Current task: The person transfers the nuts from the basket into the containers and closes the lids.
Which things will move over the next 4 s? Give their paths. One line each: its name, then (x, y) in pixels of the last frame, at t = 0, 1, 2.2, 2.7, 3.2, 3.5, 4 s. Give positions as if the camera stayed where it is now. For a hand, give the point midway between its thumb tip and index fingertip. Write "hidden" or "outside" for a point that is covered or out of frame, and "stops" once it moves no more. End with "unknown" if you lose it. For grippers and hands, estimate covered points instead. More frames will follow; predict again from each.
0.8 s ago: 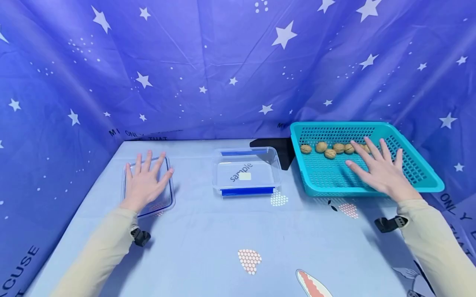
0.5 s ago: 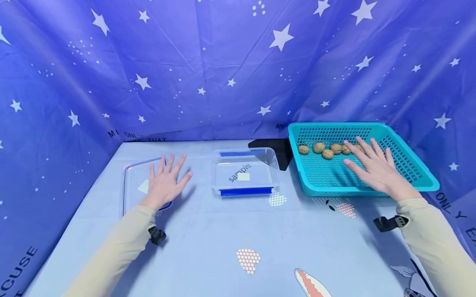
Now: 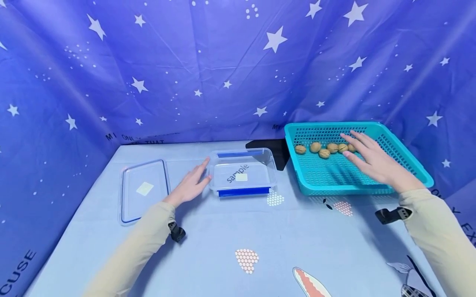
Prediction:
right hand: (349, 144) (325, 126) (305, 144) (305, 153) (306, 147) (305, 145) (311, 142)

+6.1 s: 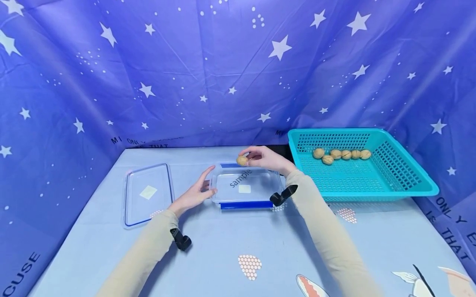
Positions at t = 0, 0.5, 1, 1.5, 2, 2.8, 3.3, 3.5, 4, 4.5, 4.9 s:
walnut: (242, 160) (230, 171) (226, 179) (224, 175) stops
right hand: (246, 160) (234, 171) (234, 173) (244, 172) (251, 175) (267, 172) (281, 163) (284, 158) (296, 147) (310, 141) (319, 143)

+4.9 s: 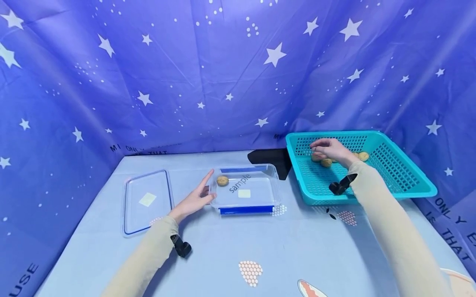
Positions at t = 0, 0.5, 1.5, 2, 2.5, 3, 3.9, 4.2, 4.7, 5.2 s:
walnut: (316, 157) (316, 157) (316, 156) (310, 158) (300, 160) (299, 159) (302, 152) (299, 149) (282, 151) (263, 160)
right hand: (317, 146) (325, 149) (320, 152) (316, 156) (305, 160) (302, 159) (306, 151) (303, 148) (286, 151) (267, 160)

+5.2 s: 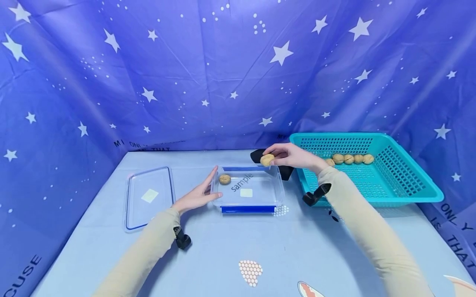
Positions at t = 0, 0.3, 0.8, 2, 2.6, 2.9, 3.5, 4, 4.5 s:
walnut: (267, 160) (256, 167) (242, 173) (236, 177) (229, 197) stops
right hand: (271, 160) (260, 167) (245, 173) (239, 177) (241, 177) (246, 178) (255, 176) (264, 174) (276, 165)

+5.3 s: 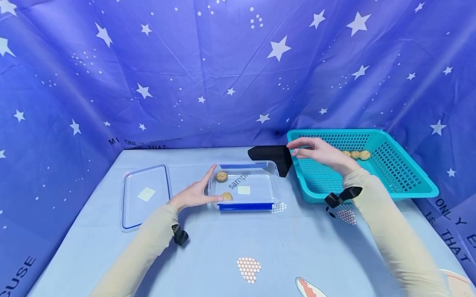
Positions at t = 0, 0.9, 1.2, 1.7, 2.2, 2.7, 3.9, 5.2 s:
walnut: (327, 160) (327, 160) (327, 160) (327, 160) (327, 159) (321, 159) (305, 148) (263, 154)
right hand: (296, 149) (318, 147) (323, 148) (324, 151) (328, 154) (325, 158) (308, 148) (266, 156)

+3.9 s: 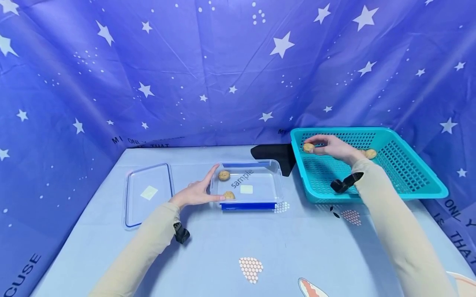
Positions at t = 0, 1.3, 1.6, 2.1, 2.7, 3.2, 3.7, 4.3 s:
walnut: (309, 148) (265, 154) (256, 159) (245, 168) (258, 189) stops
right hand: (312, 147) (269, 155) (260, 161) (249, 169) (247, 177) (258, 179) (274, 173) (296, 165)

